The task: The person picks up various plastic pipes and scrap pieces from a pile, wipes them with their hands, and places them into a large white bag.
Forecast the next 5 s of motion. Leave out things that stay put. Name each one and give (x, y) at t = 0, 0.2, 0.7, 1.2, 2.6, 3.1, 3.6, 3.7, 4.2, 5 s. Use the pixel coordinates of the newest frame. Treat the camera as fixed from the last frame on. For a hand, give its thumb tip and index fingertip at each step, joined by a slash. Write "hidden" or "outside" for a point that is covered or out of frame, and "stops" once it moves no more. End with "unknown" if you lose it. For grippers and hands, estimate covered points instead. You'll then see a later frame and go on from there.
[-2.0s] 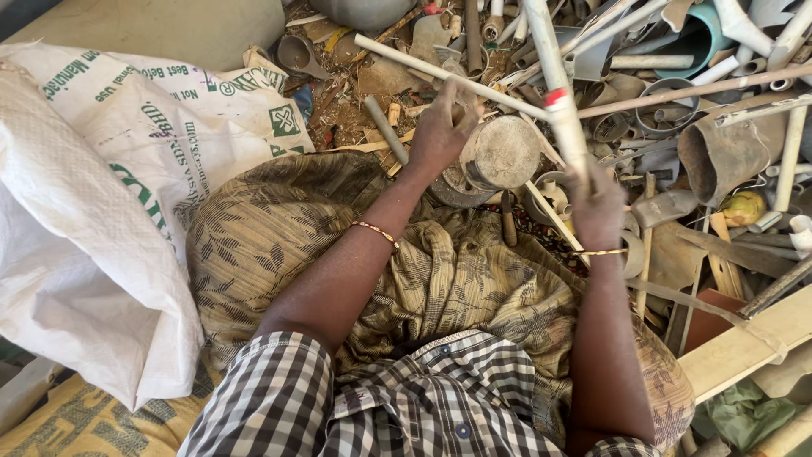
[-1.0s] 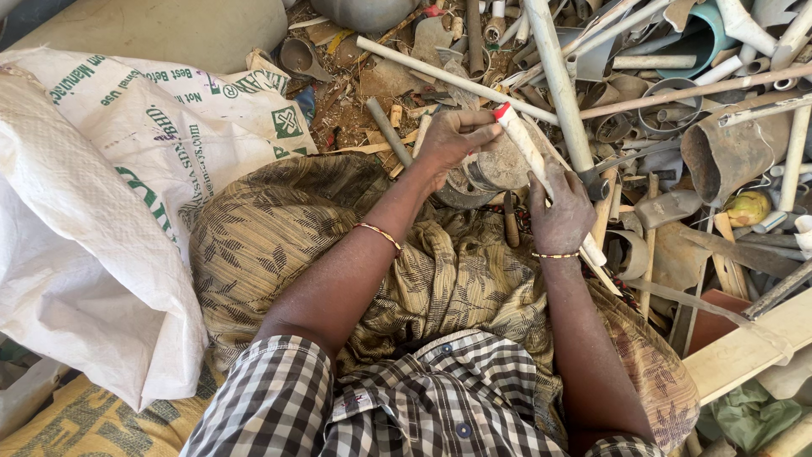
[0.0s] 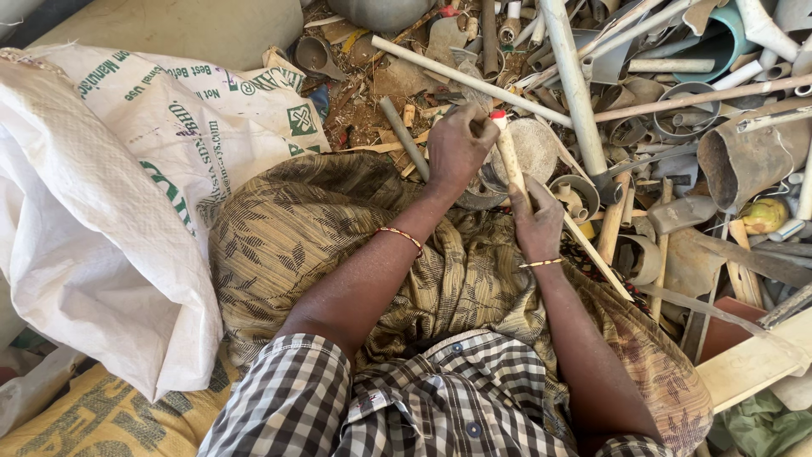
short white plastic pipe: (521, 197) (529, 191) (542, 198) (535, 192) (528, 205) (482, 158) (466, 163) (464, 164) stops
piece of red tape: (497, 116) (502, 114) (521, 109) (505, 114) (514, 110) (543, 104) (552, 121) (550, 124) (549, 133) (555, 132)
left hand: (490, 123)/(483, 124) (493, 119)/(486, 109) (476, 117)/(482, 101) (506, 138)/(482, 141) (523, 148)/(530, 149) (519, 138)/(516, 116) (523, 148)/(523, 120) (524, 148)/(523, 121) (521, 157)/(533, 122) (511, 156)/(534, 119)
right hand: (510, 185)/(514, 178) (521, 182)/(517, 187) (539, 180)/(519, 186) (520, 183)/(524, 179) (532, 183)/(509, 203) (548, 125)/(554, 114) (555, 136)/(550, 135) (553, 140)/(549, 138) stops

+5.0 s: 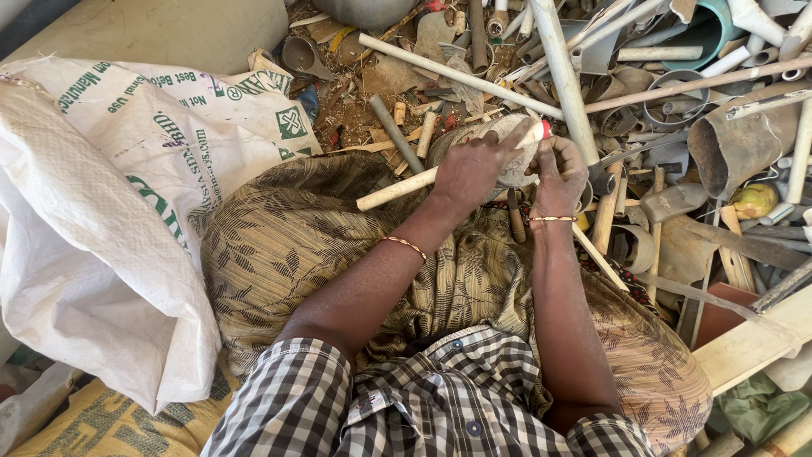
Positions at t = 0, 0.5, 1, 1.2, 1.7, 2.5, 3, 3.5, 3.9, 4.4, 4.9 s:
short white plastic pipe: (452, 169) (448, 174) (448, 176) (450, 178) (457, 181) (557, 161) (529, 183) (517, 183) (526, 193) (525, 184) (530, 182)
piece of red tape: (546, 129) (533, 133) (532, 136) (535, 140) (539, 138) (517, 80) (479, 100) (470, 109) (467, 120) stops
left hand: (503, 155)/(524, 117) (513, 147)/(507, 130) (517, 158)/(523, 124) (502, 161)/(527, 123) (513, 163)/(526, 125) (517, 103)/(515, 93) (475, 109)/(470, 107) (464, 122)/(453, 115) (463, 125)/(451, 128) (461, 125)/(453, 126) (462, 122)/(458, 135)
right hand: (542, 143)/(538, 141) (549, 140)/(528, 154) (538, 146)/(535, 164) (540, 150)/(536, 168) (542, 147)/(533, 157) (541, 157)/(556, 126) (512, 174)/(524, 141) (505, 178)/(511, 153) (505, 184)/(511, 163) (516, 182)/(514, 163) (521, 183)/(518, 159)

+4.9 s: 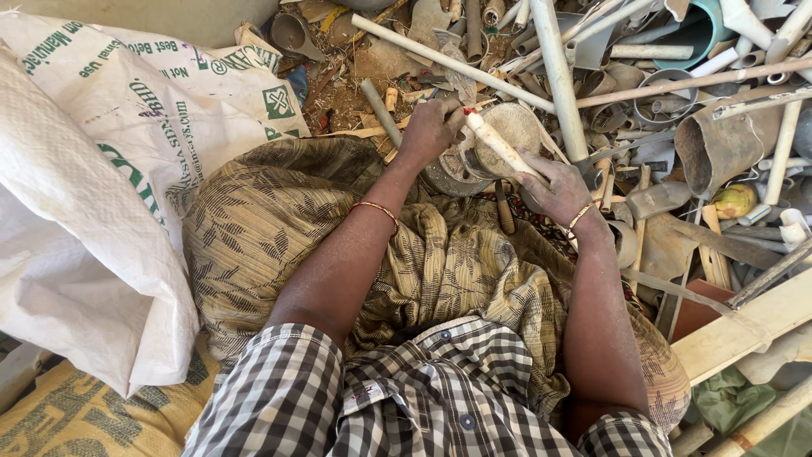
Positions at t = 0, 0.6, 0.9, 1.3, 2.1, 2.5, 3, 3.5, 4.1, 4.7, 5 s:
short white plastic pipe: (530, 176) (550, 183) (548, 185) (548, 180) (555, 162) (554, 168) (550, 203) (581, 177) (571, 186) stops
piece of red tape: (469, 112) (503, 119) (497, 126) (491, 117) (481, 101) (474, 105) (506, 126) (470, 101) hidden hidden hidden
left hand: (465, 112)/(460, 125) (483, 109)/(499, 106) (503, 127)/(525, 113) (502, 118)/(520, 118) (475, 95)/(492, 102) (470, 93)/(487, 100) (505, 110)/(515, 124) (468, 94)/(473, 87) (464, 105)/(464, 91) (498, 130)/(494, 125) (495, 129)/(492, 123)
right hand: (522, 177)/(520, 152) (547, 178)/(530, 175) (545, 182)/(529, 171) (541, 178)/(535, 167) (531, 163)/(538, 135) (536, 160)/(534, 142) (509, 165)/(512, 164) (523, 158)/(545, 137) (527, 157)/(543, 132) (518, 156)/(531, 126) (519, 156)/(530, 126)

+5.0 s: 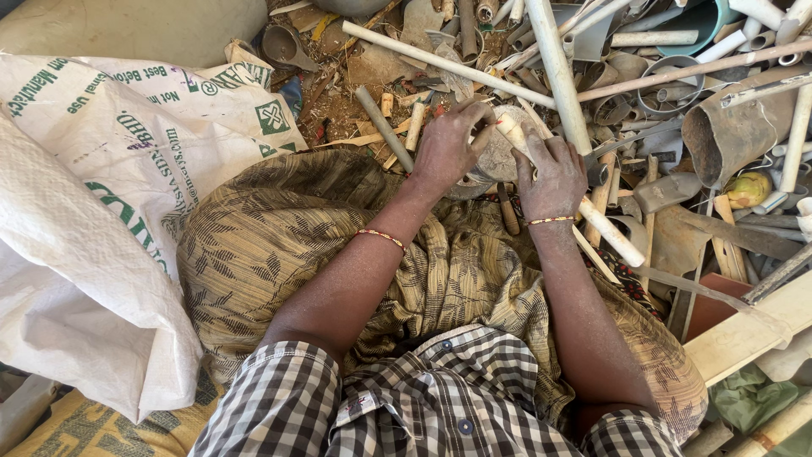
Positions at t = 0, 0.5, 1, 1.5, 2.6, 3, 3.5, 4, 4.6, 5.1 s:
short white plastic pipe: (567, 189) (608, 194) (622, 196) (617, 197) (609, 198) (601, 202) (574, 167) (575, 192) (568, 181) (550, 118)
left hand: (489, 128)/(486, 121) (473, 136)/(501, 131) (474, 156)/(503, 146) (485, 150)/(503, 144) (478, 150)/(493, 146) (480, 139)/(493, 130) (461, 101)/(454, 98) (425, 102)/(428, 91) (427, 103)/(426, 92) (451, 95)/(455, 112)
right hand: (515, 154)/(525, 124) (532, 166)/(536, 139) (536, 174)/(536, 151) (530, 172)/(535, 152) (527, 174)/(531, 152) (525, 172)/(532, 151) (558, 147)/(552, 136) (585, 210)/(565, 189) (579, 220)/(569, 196) (556, 153)/(560, 132)

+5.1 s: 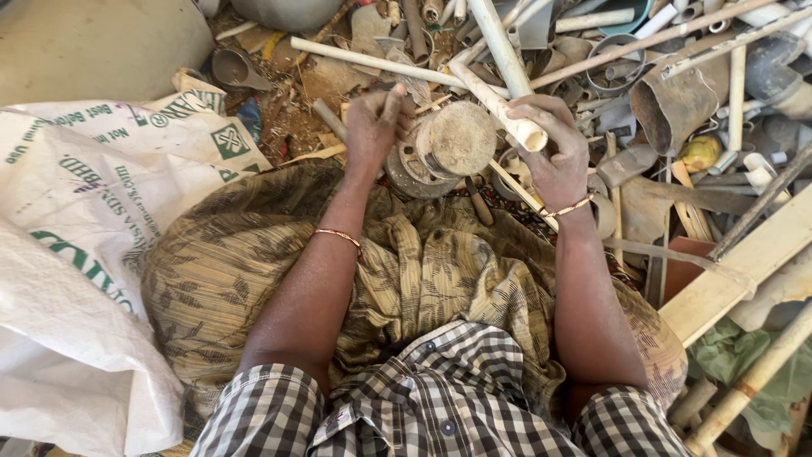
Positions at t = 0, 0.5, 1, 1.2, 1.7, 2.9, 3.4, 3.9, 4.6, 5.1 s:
short white plastic pipe: (497, 105) (432, 119) (405, 115) (403, 114) (378, 109) (364, 111) (417, 99) (408, 108) (416, 105) (415, 100)
long flat white plastic strip: (548, 220) (548, 220) (544, 217) (544, 209) (598, 195) (574, 240) (567, 187) (542, 156) (496, 169) (483, 166)
left hand: (403, 94)/(410, 110) (429, 107)/(442, 106) (408, 100)/(418, 100) (400, 98)/(411, 98) (374, 96)/(386, 95) (368, 101)/(349, 98) (436, 97)/(443, 96) (441, 109)/(442, 106) stops
right hand: (509, 138)/(509, 117) (464, 161)/(452, 140) (523, 212)/(540, 187) (536, 206)/(539, 187) (649, 244)/(648, 224) (649, 294)/(640, 269) (668, 263)/(665, 248) (541, 170)/(544, 151) (511, 182)/(511, 192) (502, 182)/(503, 198)

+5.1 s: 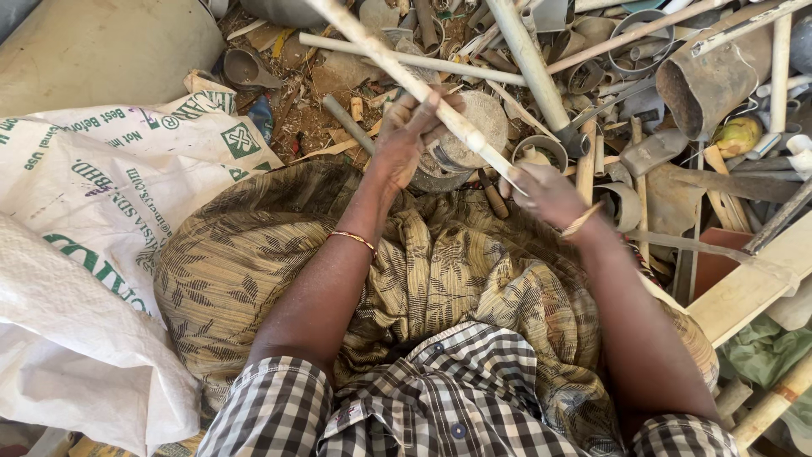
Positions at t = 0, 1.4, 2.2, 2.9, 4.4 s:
short white plastic pipe: (416, 89) (359, 84) (383, 100) (407, 113) (403, 111)
long flat white plastic strip: (488, 154) (635, 193) (632, 169) (648, 166) (529, 176)
left hand: (438, 96)/(446, 92) (366, 62)/(376, 67) (429, 115)/(438, 111) (442, 121)/(436, 128) (414, 83)/(411, 84)
right hand: (510, 170)/(512, 187) (564, 151)/(581, 149) (570, 154)/(575, 128) (586, 142)/(597, 119) (506, 109)/(504, 100)

